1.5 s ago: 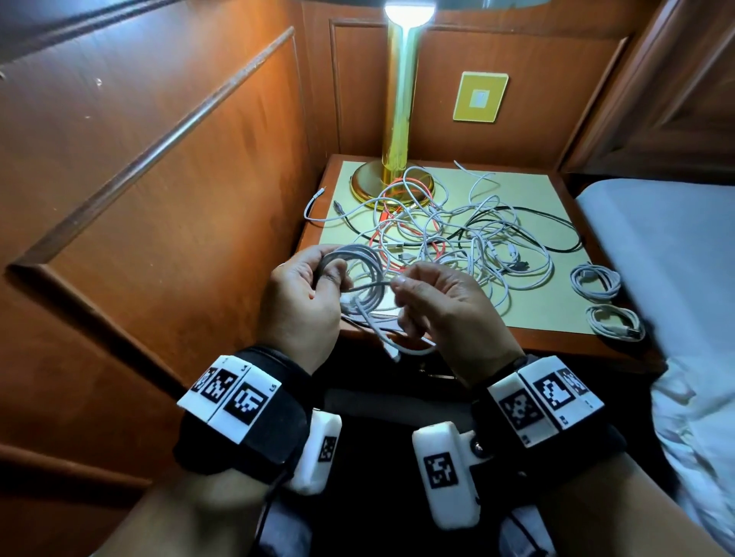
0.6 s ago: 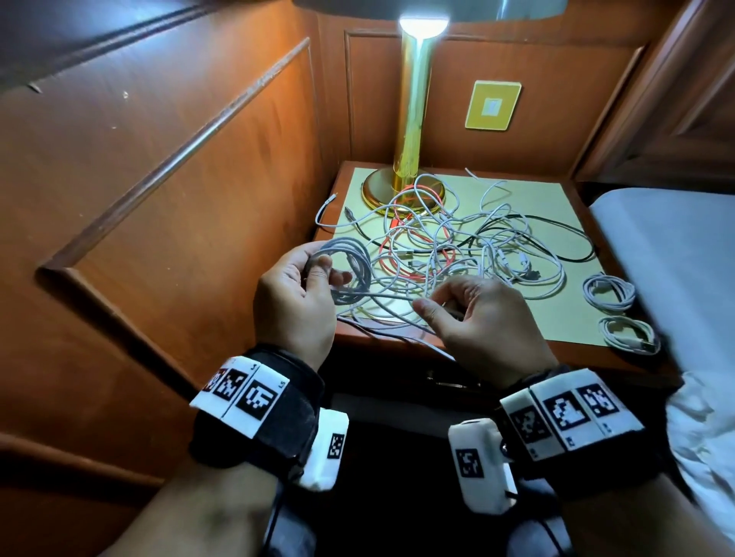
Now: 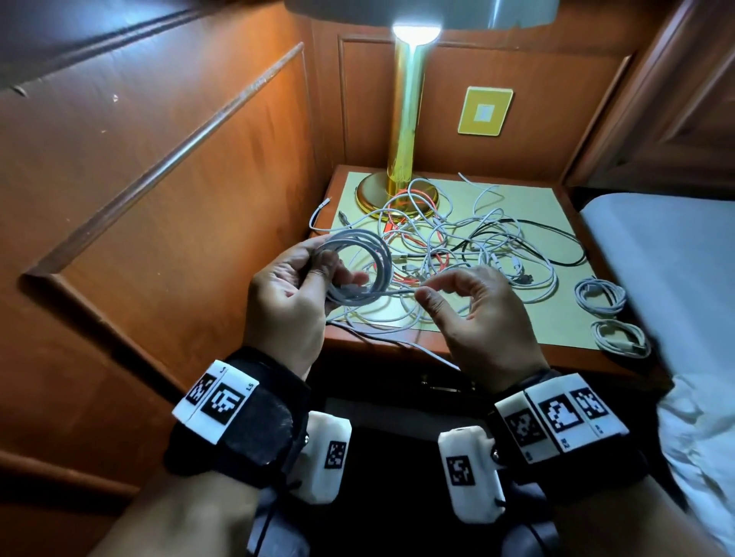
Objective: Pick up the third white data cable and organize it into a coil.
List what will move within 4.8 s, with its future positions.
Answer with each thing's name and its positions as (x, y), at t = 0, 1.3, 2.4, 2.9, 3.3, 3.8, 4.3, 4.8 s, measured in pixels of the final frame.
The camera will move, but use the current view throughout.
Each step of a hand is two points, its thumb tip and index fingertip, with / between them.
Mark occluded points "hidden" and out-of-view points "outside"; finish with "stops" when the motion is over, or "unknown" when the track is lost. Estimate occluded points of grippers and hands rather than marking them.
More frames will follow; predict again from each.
coiled grey-white data cable: (357, 266) (402, 290) (409, 290) (417, 304) (416, 313) (436, 308) (418, 308) (406, 316)
left hand: (325, 255)/(342, 243) (381, 281)/(402, 280) (376, 295)/(382, 289) (403, 307)/(393, 315) (389, 312)/(396, 310) (366, 275)/(357, 300) (373, 293)/(383, 290) (401, 316)/(396, 291)
right hand: (418, 290)/(425, 295) (412, 288)/(403, 277) (420, 290)/(414, 253) (425, 293)/(419, 261) (427, 300)/(407, 266) (449, 297)/(435, 263) (427, 294)/(421, 266) (415, 299)/(409, 271)

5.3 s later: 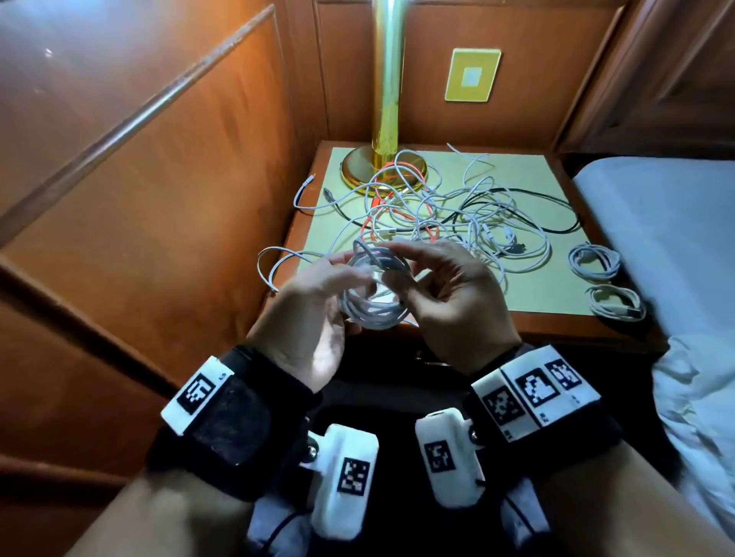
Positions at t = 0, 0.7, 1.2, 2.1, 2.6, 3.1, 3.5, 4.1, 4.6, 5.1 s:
coiled grey-white data cable: (376, 286) (424, 253) (393, 258) (374, 266) (365, 262) (359, 257) (356, 260) (451, 294) (551, 293) (594, 304)
left hand: (370, 281)/(382, 257) (362, 290)/(353, 282) (364, 279)/(357, 275) (370, 274)/(362, 257) (364, 274)/(356, 238) (358, 275)/(352, 231) (355, 281)/(353, 238) (466, 329)/(460, 250) (535, 319)/(568, 267) (580, 321)/(573, 291)
right hand: (387, 272)/(382, 242) (435, 235)/(443, 209) (411, 249)/(416, 227) (385, 253)/(389, 234) (377, 256)/(381, 234) (374, 257)/(392, 279) (369, 289)/(380, 284) (497, 300)/(499, 286) (594, 294)/(582, 274) (609, 313)/(593, 300)

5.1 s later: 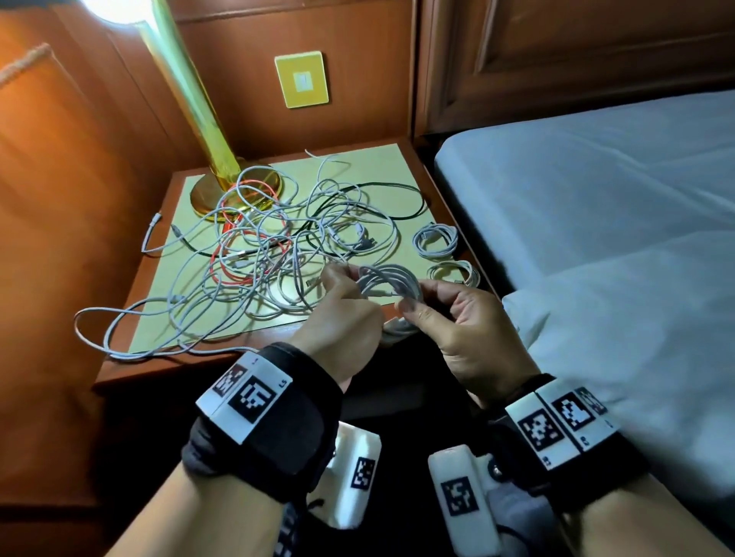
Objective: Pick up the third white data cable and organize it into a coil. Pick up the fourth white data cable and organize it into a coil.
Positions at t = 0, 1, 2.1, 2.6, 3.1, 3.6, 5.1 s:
coiled grey-white data cable: (389, 294) (369, 276) (352, 273) (407, 264) (390, 281) (375, 288) (376, 279)
left hand: (383, 313)/(370, 286) (371, 262)/(367, 279) (324, 258)/(332, 251) (316, 273)/(320, 279) (300, 291)/(306, 295) (259, 318)/(258, 322) (314, 314)/(314, 314)
right hand: (399, 301)/(389, 290) (383, 282)/(376, 254) (366, 274)/(366, 249) (412, 255)/(428, 248) (397, 270)/(420, 255) (360, 295)/(373, 274) (382, 297)/(369, 277)

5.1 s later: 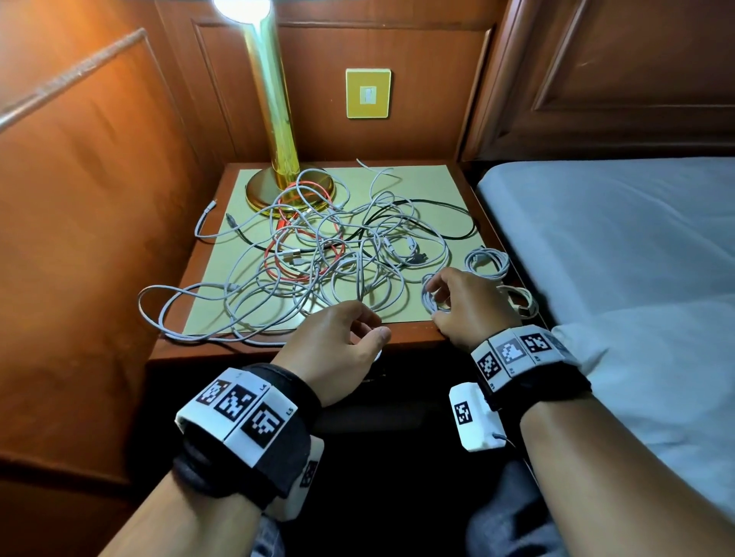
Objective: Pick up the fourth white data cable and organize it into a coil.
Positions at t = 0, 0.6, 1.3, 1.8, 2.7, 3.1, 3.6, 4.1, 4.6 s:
coiled grey-white data cable: (434, 294) (438, 270) (423, 258) (409, 268) (390, 292) (387, 302) (392, 308) (384, 308) (374, 310)
left hand: (388, 321)/(383, 321) (401, 318)/(393, 318) (391, 312)/(401, 299) (383, 275)/(377, 274) (386, 281)/(369, 250) (386, 290)/(367, 268) (380, 290)/(375, 277) (385, 292)/(365, 268) (377, 296)/(368, 274)
right hand: (438, 313)/(427, 291) (454, 266)/(453, 248) (457, 257)/(452, 235) (443, 262)/(432, 241) (399, 273)/(399, 257) (382, 278)/(382, 264) (380, 288)/(390, 275) (382, 287)/(387, 274) (378, 287)/(383, 281)

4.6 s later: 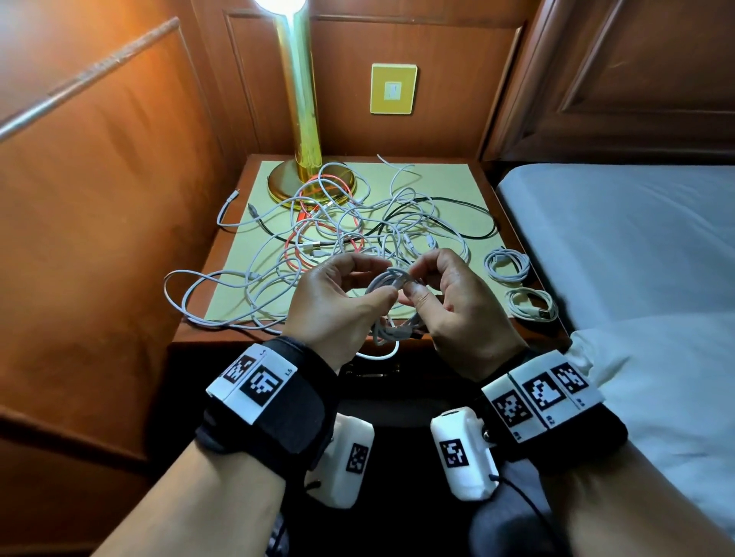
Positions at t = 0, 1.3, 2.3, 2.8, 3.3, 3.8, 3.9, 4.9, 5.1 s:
coiled grey-white data cable: (396, 304) (397, 301) (476, 306) (484, 307) stops
loose white data cable: (207, 319) (207, 319) (207, 319) (207, 319) (207, 319) (219, 332) (219, 328) (79, 273) (80, 280)
left hand: (401, 290)/(392, 268) (396, 285)/(377, 279) (402, 307)/(394, 302) (277, 317)/(264, 318) (243, 344)/(237, 332) (246, 337)/(240, 322) (241, 328)/(238, 313) (166, 269)/(136, 250) (184, 289)/(162, 250)
right hand: (401, 282)/(407, 276) (411, 285)/(410, 267) (487, 283)/(490, 268) (367, 315)/(378, 309) (300, 326)/(315, 323) (281, 331)/(297, 324) (285, 328)/(297, 320) (255, 276)/(251, 268) (227, 290)/(222, 278)

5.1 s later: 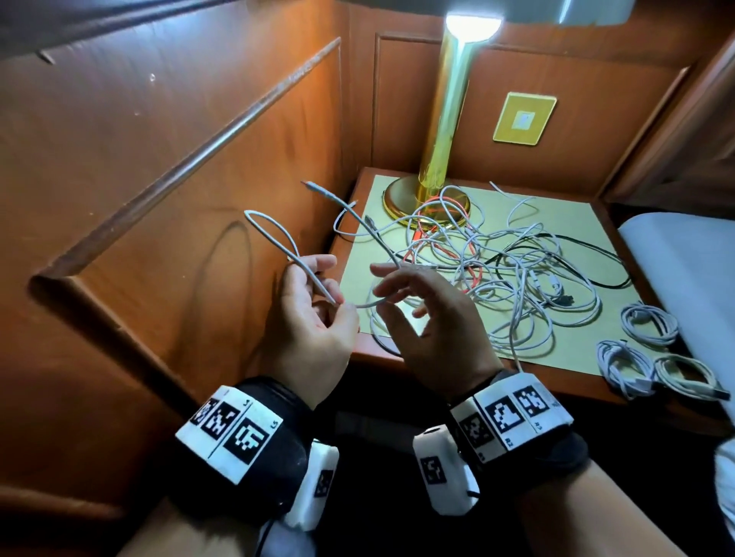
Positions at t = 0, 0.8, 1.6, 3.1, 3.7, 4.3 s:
loose white data cable: (322, 287) outside hidden (607, 510) (578, 531) outside
left hand: (348, 299)/(335, 258) (440, 419)/(435, 432) (497, 422)/(504, 419) (467, 378)/(484, 371) (465, 366)/(454, 388) (474, 395)/(471, 418)
right hand: (382, 306)/(383, 294) (506, 486)/(497, 462) (594, 462)/(593, 514) (515, 392)/(494, 405) (506, 419)/(472, 404) (502, 431)/(472, 440)

